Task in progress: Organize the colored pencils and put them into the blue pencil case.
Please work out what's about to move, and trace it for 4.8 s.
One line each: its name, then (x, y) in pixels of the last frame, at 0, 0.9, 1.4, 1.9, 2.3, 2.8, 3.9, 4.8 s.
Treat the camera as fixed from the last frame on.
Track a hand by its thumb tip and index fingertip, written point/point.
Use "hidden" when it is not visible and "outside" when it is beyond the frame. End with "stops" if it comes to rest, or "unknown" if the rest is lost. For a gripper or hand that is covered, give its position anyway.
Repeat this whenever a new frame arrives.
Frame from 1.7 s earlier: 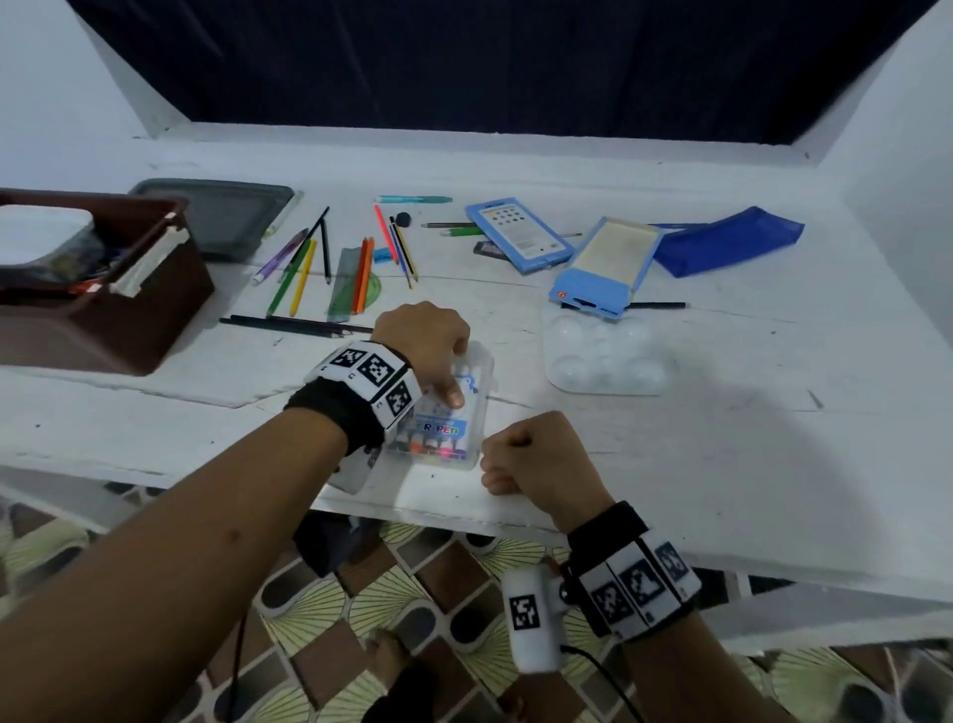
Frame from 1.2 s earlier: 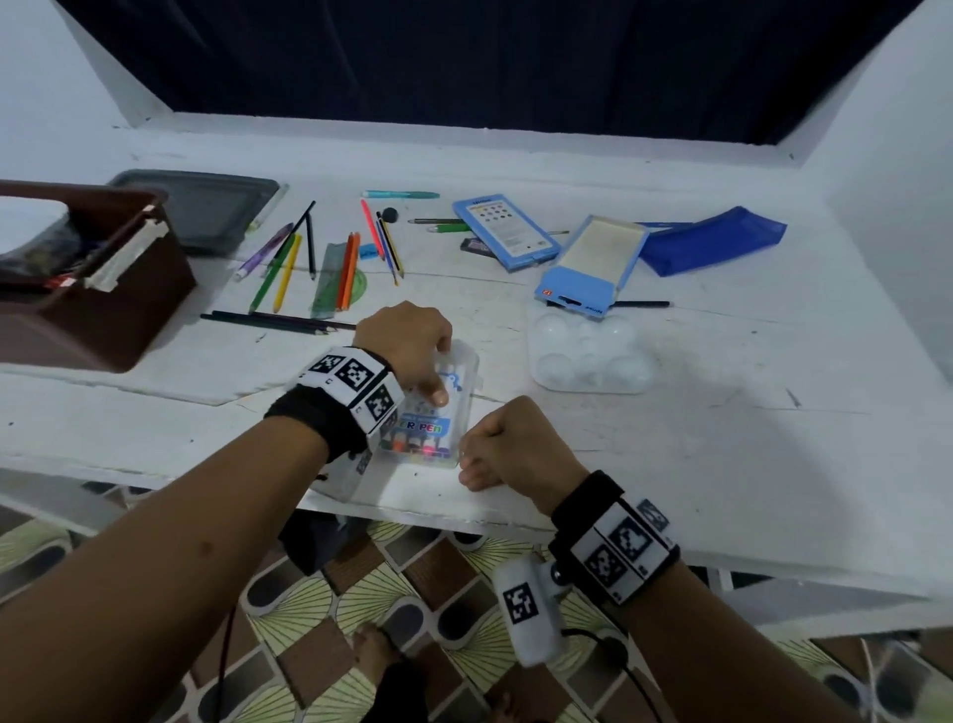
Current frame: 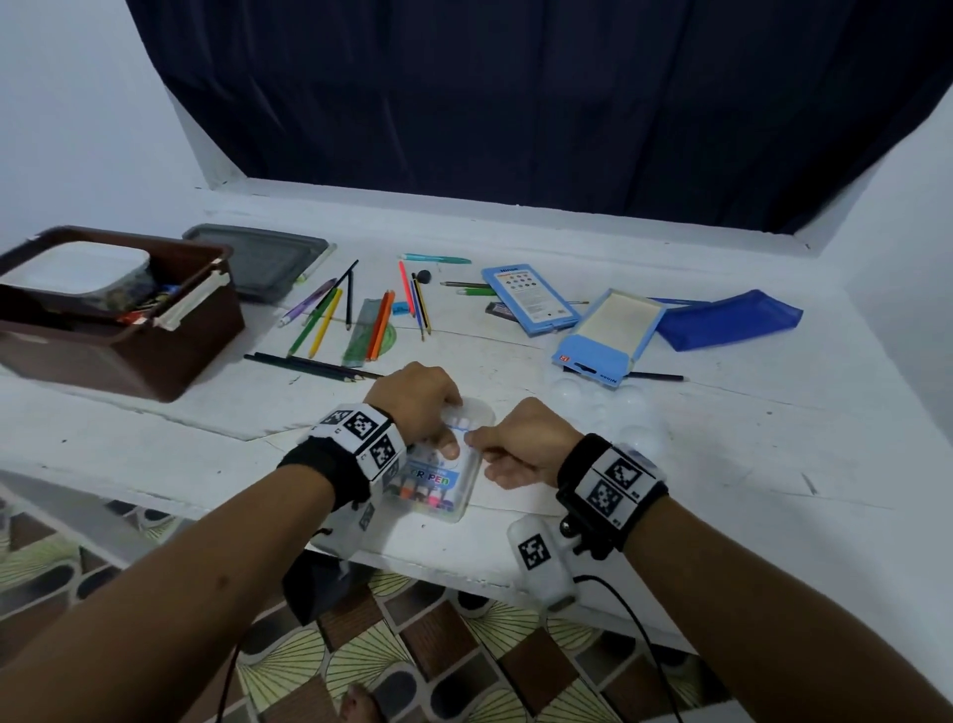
clear plastic marker case: (441, 464) (410, 386) (164, 219) (20, 279) (36, 311) stops
left hand: (455, 452)/(457, 398) (341, 399)/(346, 399) (40, 289)/(52, 287) outside outside outside (398, 281)/(406, 286) (500, 367)/(520, 335)
right hand: (467, 444)/(484, 454) (422, 373)/(439, 339) (161, 205)/(163, 174) outside/(7, 233) (26, 326)/(31, 290) (32, 318)/(37, 300) (462, 326)/(471, 332) (617, 341)/(604, 343)

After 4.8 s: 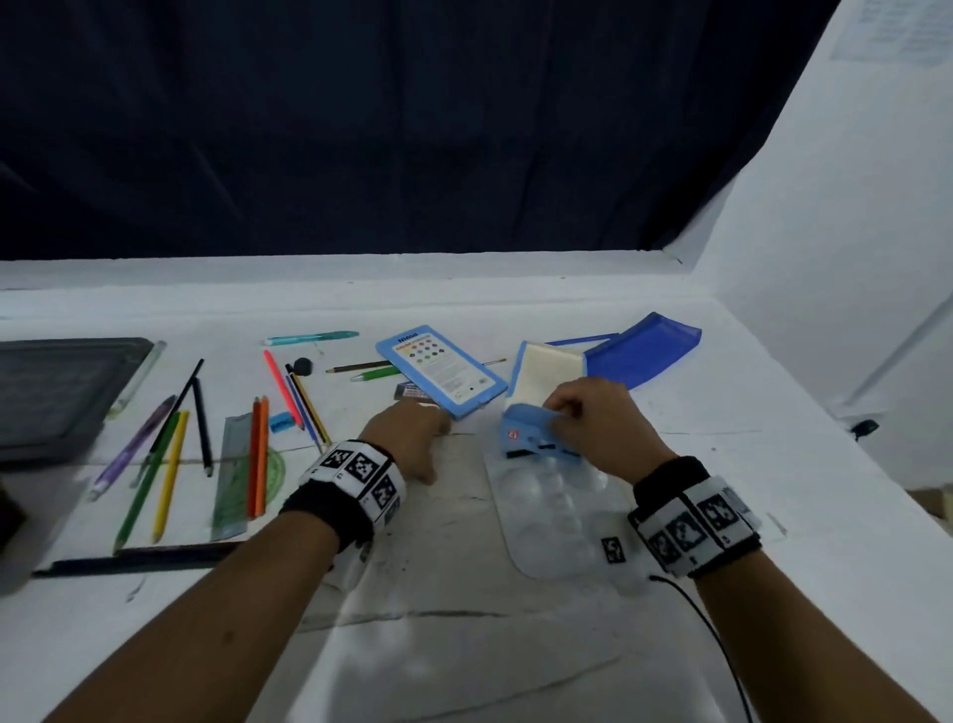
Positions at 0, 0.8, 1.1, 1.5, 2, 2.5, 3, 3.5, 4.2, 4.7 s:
light blue pencil case tray: (542, 397) (407, 568) (331, 664) (280, 671) (265, 646) (247, 652) stops
brown pencil: hidden hidden (237, 542) (237, 542) (237, 542) (212, 546) (213, 519) (322, 572) (310, 647) (416, 686)
left hand: (433, 473)/(445, 424) (347, 570)/(328, 593) (213, 663)/(262, 648) (169, 675)/(180, 638) outside/(153, 622) outside/(146, 607) (119, 562)/(157, 556) (190, 547)/(216, 547) (163, 528)/(192, 510) (159, 685)/(165, 668)
right hand: (564, 420)/(552, 428) (336, 647)/(343, 649) (349, 699)/(346, 670) outside/(305, 686) (252, 665)/(271, 646) (270, 544)/(280, 522) (261, 495)/(267, 497) (381, 525)/(380, 525) (376, 598)/(362, 602) (488, 661)/(473, 680)

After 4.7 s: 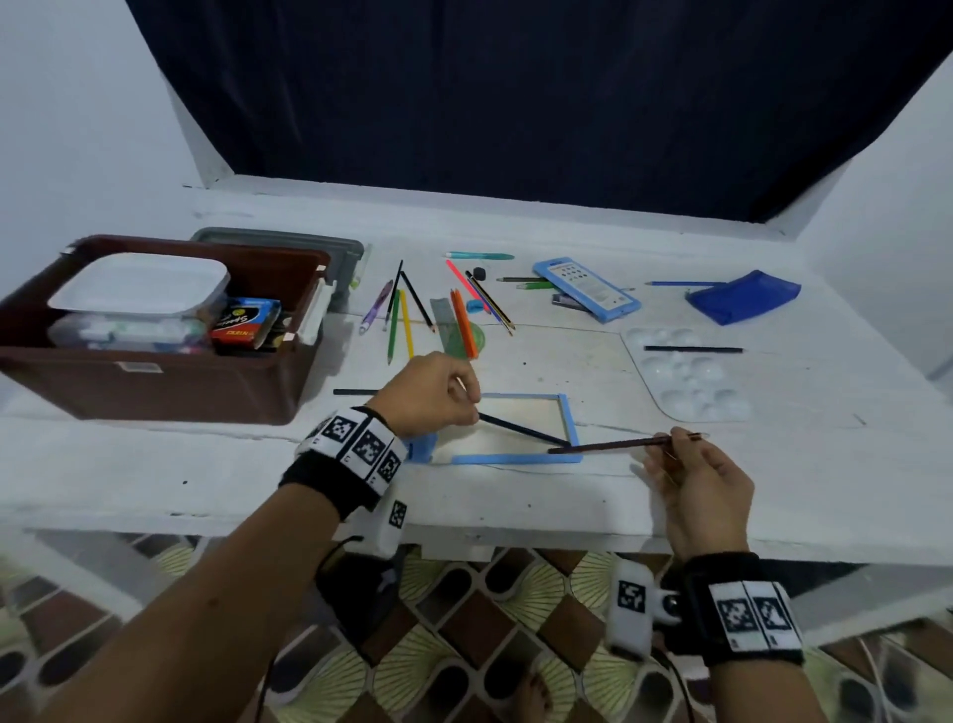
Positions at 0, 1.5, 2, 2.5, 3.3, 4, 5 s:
brown pencil: (622, 444) (525, 405) (497, 450) (493, 455) (507, 454) stops
black pencil: (503, 423) (503, 458) stops
dark green pencil: (365, 392) (365, 392) (365, 392) (365, 392) (365, 392) (406, 383) (557, 364)
left hand: (471, 416)/(474, 407) (415, 433)/(411, 430) (423, 446)/(418, 418) (420, 440)/(414, 414) (418, 440)/(417, 414) (415, 443)/(414, 416) (404, 356)/(379, 339)
right hand: (671, 435)/(663, 442) (499, 370)/(485, 358) (507, 436)/(496, 438) (517, 443)/(501, 452) (530, 439)/(529, 455) (453, 395)/(460, 394) (598, 366)/(594, 366)

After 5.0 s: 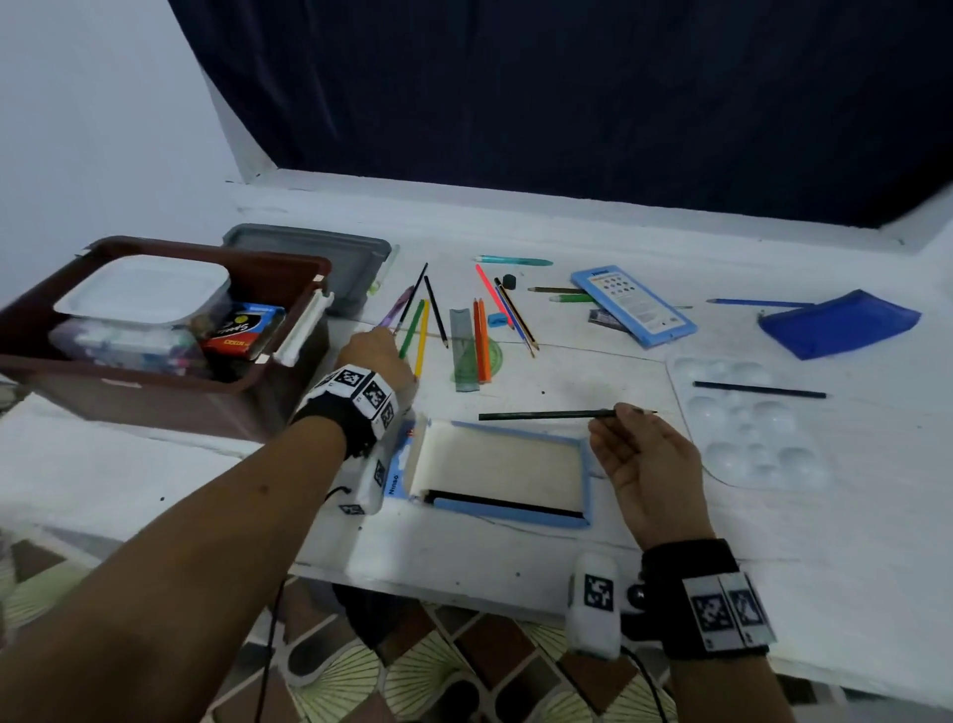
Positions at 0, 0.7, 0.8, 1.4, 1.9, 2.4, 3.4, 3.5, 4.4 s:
dark green pencil: (558, 414) (600, 435) (623, 453) (631, 494) (591, 471) (432, 431) (471, 487) (473, 488) (496, 493)
green pencil: (411, 328) (515, 408) (518, 443) (499, 479) (495, 500) stops
left hand: (407, 374)/(384, 352) (443, 393)/(451, 399) (449, 414)/(455, 419) (425, 454)/(435, 460) (432, 466)/(455, 467) (400, 476)/(413, 444) (398, 479)/(408, 445) (398, 480)/(408, 445) (434, 430)/(423, 424)
right hand: (620, 410)/(615, 411) (664, 451)/(657, 450) (692, 471)/(685, 472) (697, 527)/(693, 527) (668, 473)/(658, 462) (435, 437)/(429, 425) (490, 482)/(482, 490) (498, 487)/(487, 494) (499, 431)/(500, 431)

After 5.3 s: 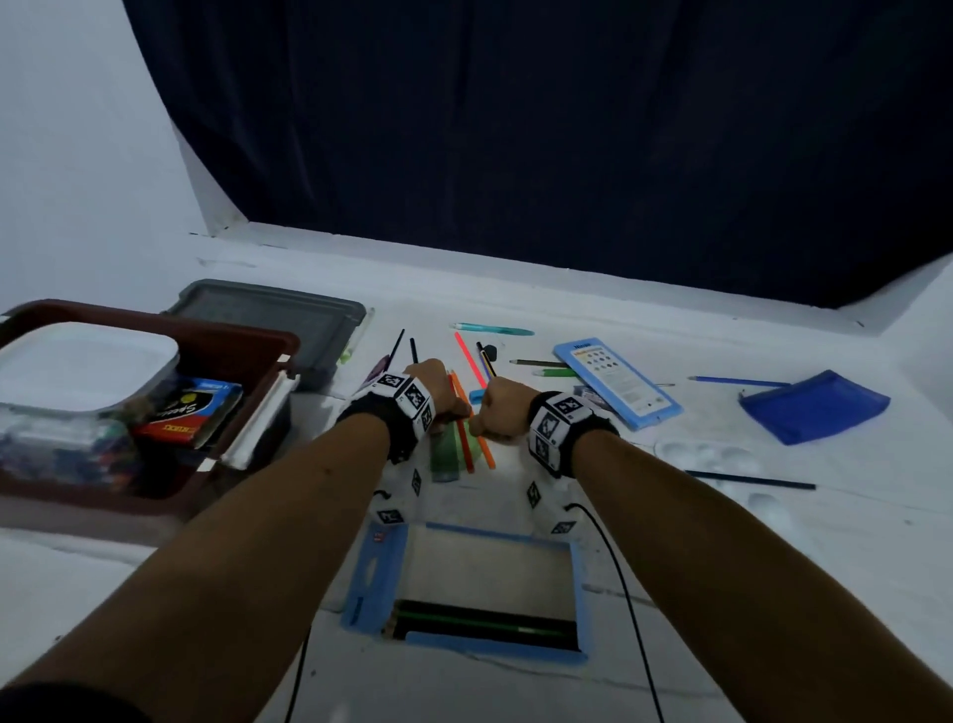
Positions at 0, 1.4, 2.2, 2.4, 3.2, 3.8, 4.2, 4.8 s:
red pencil: (462, 432) (477, 405) (508, 586) (508, 594) (500, 608) (483, 603) stops
orange pencil: (479, 432) (570, 444) (592, 505) (586, 502) (570, 487) (459, 554) (475, 589) (472, 595)
left hand: (472, 415)/(448, 410) (471, 381)/(462, 340) (460, 563)/(447, 552) (458, 575)/(457, 572) (451, 612)/(462, 595) (380, 564)/(391, 546) (380, 573)/(385, 552) (382, 573)/(388, 550)
right hand: (471, 428)/(494, 418) (569, 462)/(558, 458) (591, 525)/(577, 516) (585, 521)/(572, 512) (569, 509)/(557, 498) (501, 565)/(483, 561) (520, 585)/(512, 587) (499, 587)/(494, 597)

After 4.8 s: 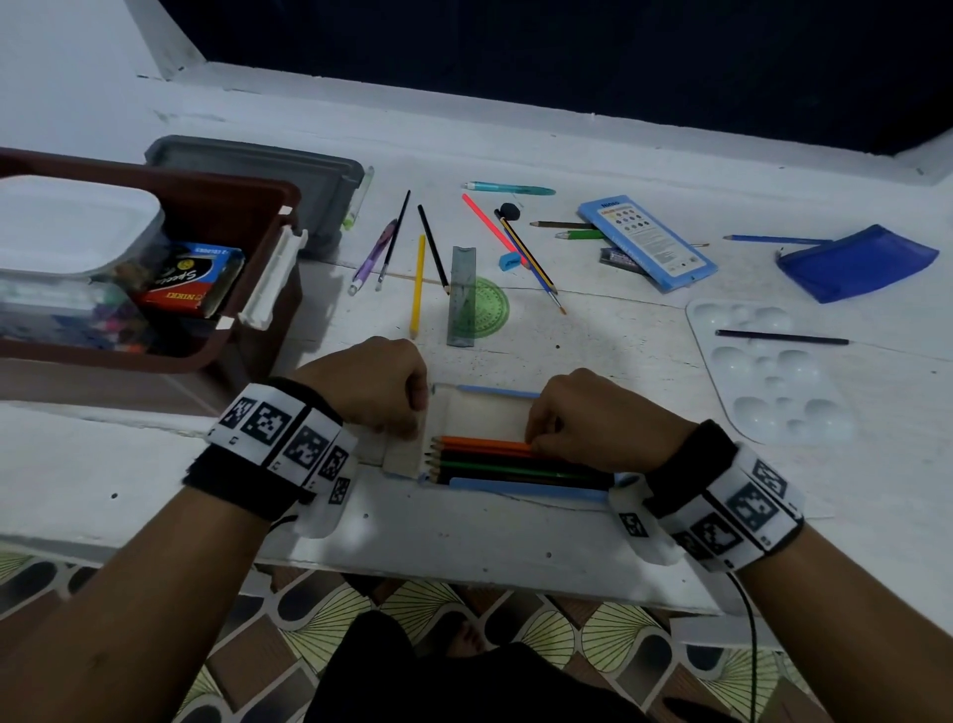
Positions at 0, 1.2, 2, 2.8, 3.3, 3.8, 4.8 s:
yellow pencil: (417, 286) (417, 286) (419, 274) (424, 266) (444, 259) (537, 329) (534, 440)
neon pink pencil: (491, 227) (491, 227) (492, 206) (499, 223) (605, 297) (669, 374) (701, 459)
left hand: (416, 431)/(421, 410) (430, 345)/(428, 354) (432, 320)/(404, 305) (423, 303)/(401, 295) (438, 289)/(421, 301) (468, 330)/(472, 350) (468, 436)/(486, 435)
right hand: (534, 438)/(528, 448) (519, 324)/(524, 330) (499, 243)/(508, 237) (529, 234)/(545, 243) (620, 303)/(626, 299) (712, 369)/(699, 380) (760, 448)/(738, 466)

